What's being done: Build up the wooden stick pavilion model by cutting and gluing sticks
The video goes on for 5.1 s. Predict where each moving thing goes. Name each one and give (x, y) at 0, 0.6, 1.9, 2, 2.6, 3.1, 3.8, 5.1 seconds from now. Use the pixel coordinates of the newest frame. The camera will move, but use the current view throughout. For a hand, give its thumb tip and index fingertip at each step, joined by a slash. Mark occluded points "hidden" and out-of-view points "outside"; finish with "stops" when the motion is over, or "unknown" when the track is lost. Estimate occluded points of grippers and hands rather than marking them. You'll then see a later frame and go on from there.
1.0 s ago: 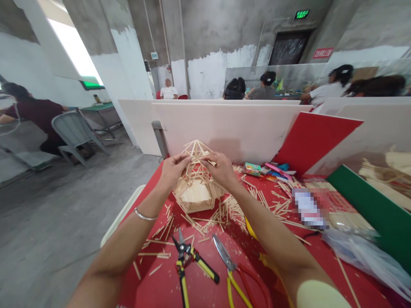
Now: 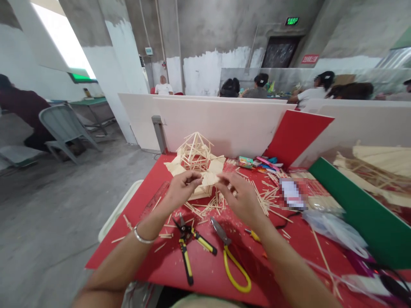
yellow hot glue gun: (256, 237) (256, 237) (252, 181) (230, 157) (209, 152) (209, 153) (208, 153) (220, 146)
short wooden stick: (210, 176) (206, 194) (181, 155) (182, 153) (188, 150) (189, 151) (188, 150) (200, 145)
left hand: (202, 181)/(202, 182) (208, 200)/(207, 196) (181, 158)/(179, 158) (179, 154)/(178, 153) (185, 150)/(184, 149) (186, 150)/(186, 150) (187, 150)/(187, 149) (196, 145)/(199, 143)
right hand: (218, 195)/(214, 184) (244, 266)/(235, 242) (243, 191)/(247, 193) (225, 163)/(230, 167) (208, 156)/(213, 154) (209, 157)/(212, 155) (208, 157)/(211, 155) (219, 152)/(226, 149)

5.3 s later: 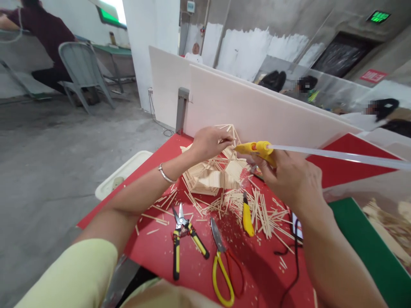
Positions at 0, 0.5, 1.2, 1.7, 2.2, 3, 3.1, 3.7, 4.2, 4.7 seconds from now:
yellow hot glue gun: (258, 149) (258, 148) (257, 149) (258, 150) (253, 149) (246, 147) (246, 147) (246, 147) (247, 148) (251, 152)
short wooden stick: (233, 144) (233, 144) (232, 145) (232, 144) (229, 142) (223, 140) (222, 140) (224, 141) (226, 142) hidden
left hand: (230, 142)/(234, 143) (229, 143)/(235, 145) (227, 144)/(232, 147) (229, 145)/(232, 147) (231, 140)/(232, 139) (227, 136)/(226, 133) (227, 136)/(226, 134) (230, 138)/(228, 136) (231, 139)/(230, 138) (231, 146)/(235, 148)

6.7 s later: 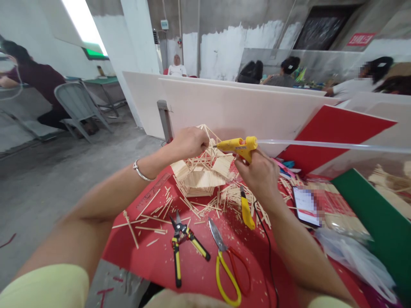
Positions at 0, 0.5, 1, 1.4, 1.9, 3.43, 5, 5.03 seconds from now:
yellow hot glue gun: (239, 146) (240, 147) (244, 148) (251, 149) (252, 151) (246, 149) (250, 148) (251, 148)

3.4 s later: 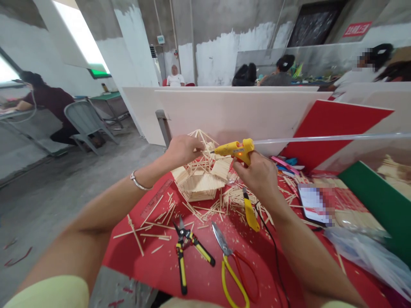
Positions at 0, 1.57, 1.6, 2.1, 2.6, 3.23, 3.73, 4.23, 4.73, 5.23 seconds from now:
yellow hot glue gun: (237, 150) (240, 148) (241, 149) (258, 189) (316, 291) (272, 265) (259, 260) stops
left hand: (200, 152)/(203, 153) (194, 146)/(199, 148) (192, 144)/(197, 147) (188, 188)/(191, 190) (223, 243)/(209, 251) (209, 227)/(211, 231) (159, 182)/(162, 177) unknown
right hand: (238, 160)/(243, 160) (236, 158)/(244, 160) (236, 158)/(245, 160) (258, 203)/(272, 212) (305, 296)/outside (280, 268)/(287, 273) (223, 195)/(222, 187) (196, 179)/(195, 172) (203, 172)/(206, 167) (230, 177)/(232, 168)

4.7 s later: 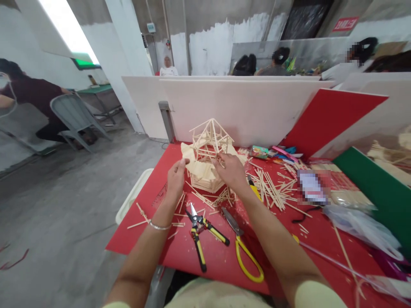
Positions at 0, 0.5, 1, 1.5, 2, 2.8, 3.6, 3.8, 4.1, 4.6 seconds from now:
short wooden stick: hidden hidden hidden hidden hidden hidden hidden (222, 197) (224, 168) (220, 144)
left hand: (185, 161)/(189, 161) (199, 181)/(200, 178) (211, 198)/(212, 198) (215, 199)/(217, 201) (212, 198)/(215, 200) (221, 204)/(222, 197) (216, 200)/(219, 196) (218, 196)/(221, 199) (219, 170)/(220, 171) (215, 144)/(213, 138)
right hand: (216, 160)/(217, 156) (242, 163)/(242, 155) (234, 200)/(234, 199) (232, 207)/(235, 208) (230, 198)/(228, 199) (233, 197)/(229, 193) (232, 199)/(230, 199) (228, 196)/(226, 197) (229, 167)/(228, 169) (227, 143)/(227, 150)

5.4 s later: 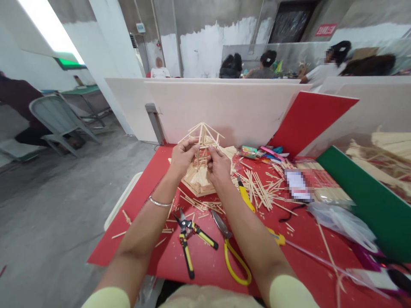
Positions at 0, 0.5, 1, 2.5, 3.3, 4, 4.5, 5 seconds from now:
yellow hot glue gun: (277, 238) (277, 238) (277, 238) (285, 218) (226, 145) stops
short wooden stick: (204, 146) (204, 146) (204, 145) (188, 145) (197, 142) (197, 143) (198, 142) (201, 142)
left hand: (202, 146)/(200, 142) (201, 143)/(200, 143) (199, 141)/(200, 142) (189, 146)/(188, 145) (193, 139)/(192, 139) (194, 139)/(193, 140) (195, 139)/(194, 139) (199, 140)/(198, 138)
right hand: (209, 144)/(210, 150) (210, 143)/(211, 151) (210, 144)/(211, 152) (276, 235)/(279, 236) (229, 155)/(234, 152) stops

